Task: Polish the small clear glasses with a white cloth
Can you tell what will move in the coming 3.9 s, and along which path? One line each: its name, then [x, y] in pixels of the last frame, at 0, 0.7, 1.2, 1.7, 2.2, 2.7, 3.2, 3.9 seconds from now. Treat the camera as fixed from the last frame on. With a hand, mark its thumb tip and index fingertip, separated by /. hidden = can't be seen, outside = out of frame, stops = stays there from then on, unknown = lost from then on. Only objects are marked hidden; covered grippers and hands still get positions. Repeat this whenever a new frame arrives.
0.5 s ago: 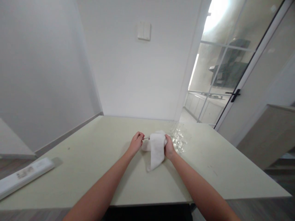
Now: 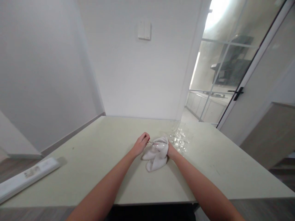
white cloth: [157, 156] [158, 156] [159, 156] [158, 156] [161, 156] [161, 155] [159, 155] [158, 163]
small clear stemmed glass: [157, 145] [156, 143] [156, 143] [156, 146] [158, 145] [157, 146] [160, 138] [154, 142]
left hand: [150, 136]/[149, 140] [149, 134]/[148, 139] [148, 134]/[147, 139] [147, 134]/[147, 139] [149, 135]/[149, 140] [149, 135]/[148, 141] [152, 136]/[151, 140] [152, 141]/[154, 134]
right hand: [156, 145]/[155, 144] [158, 141]/[156, 143] [160, 140]/[156, 143] [156, 149]/[154, 145] [157, 148]/[157, 144] [158, 150]/[158, 145] [159, 140]/[157, 139] [151, 151]/[150, 147]

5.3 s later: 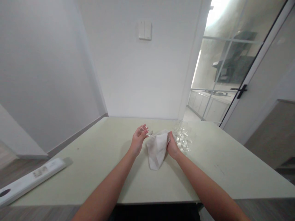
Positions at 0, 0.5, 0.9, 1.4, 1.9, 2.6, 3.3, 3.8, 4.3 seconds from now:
white cloth: [157, 150] [157, 152] [157, 153] [158, 154] [158, 153] [158, 154] [158, 154] [158, 156] [156, 163]
left hand: [147, 130]/[145, 125] [152, 135]/[149, 126] [156, 138]/[152, 128] [155, 138]/[152, 128] [155, 137]/[151, 127] [155, 137]/[151, 127] [155, 136]/[151, 127] [149, 131]/[144, 123] [161, 132]/[156, 124]
right hand: [170, 132]/[160, 134] [165, 134]/[156, 135] [163, 137]/[159, 139] [161, 139]/[159, 139] [160, 141]/[159, 139] [160, 141]/[159, 139] [159, 142]/[159, 140] [157, 145]/[156, 143] [152, 160]/[150, 157]

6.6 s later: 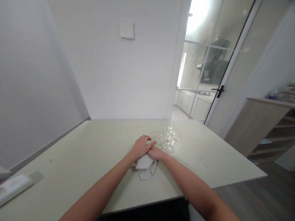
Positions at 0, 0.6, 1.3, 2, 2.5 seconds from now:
white cloth: [146, 166] [143, 153] [143, 148] [143, 157] [141, 150]
left hand: [155, 142]/[152, 141] [136, 135]/[136, 135] [140, 137]/[142, 140] [151, 148]/[149, 141] [173, 138]/[168, 129]
right hand: [143, 147]/[140, 147] [148, 139]/[145, 138] [142, 139]/[140, 135] [144, 147]/[145, 145] [147, 135]/[145, 132]

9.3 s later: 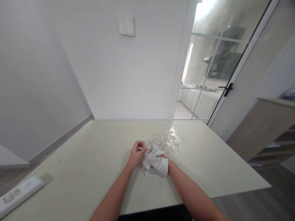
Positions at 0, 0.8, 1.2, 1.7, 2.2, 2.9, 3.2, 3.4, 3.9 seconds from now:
white cloth: [155, 161] [154, 169] [154, 169] [152, 169] [153, 168] [149, 158] [152, 161] stops
small clear stemmed glass: [147, 149] [148, 149] [148, 149] [148, 148] [149, 148] [137, 144] [145, 145] stops
left hand: [147, 147]/[144, 144] [147, 149]/[145, 140] [148, 149]/[146, 141] [148, 149]/[146, 142] [147, 148]/[145, 142] [135, 142]/[133, 138] [145, 147]/[140, 137] [147, 149]/[140, 138] [145, 148]/[138, 137]
right hand: [144, 157]/[144, 155] [147, 156]/[145, 156] [147, 156]/[145, 157] [148, 157]/[145, 155] [147, 156]/[144, 155] [151, 147]/[149, 146] [149, 152]/[146, 150] stops

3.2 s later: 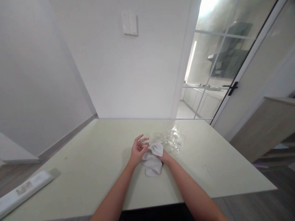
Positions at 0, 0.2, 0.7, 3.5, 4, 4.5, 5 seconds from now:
white cloth: [153, 160] [154, 160] [154, 159] hidden [153, 162] [158, 165] [164, 167]
small clear stemmed glass: [147, 144] [147, 144] [145, 143] [122, 136] [122, 137] [148, 142] [126, 135]
left hand: [147, 146]/[142, 136] [149, 147]/[143, 136] [147, 146]/[140, 136] [125, 141]/[124, 138] [125, 141]/[124, 139] [149, 149]/[149, 147] [130, 139]/[128, 138]

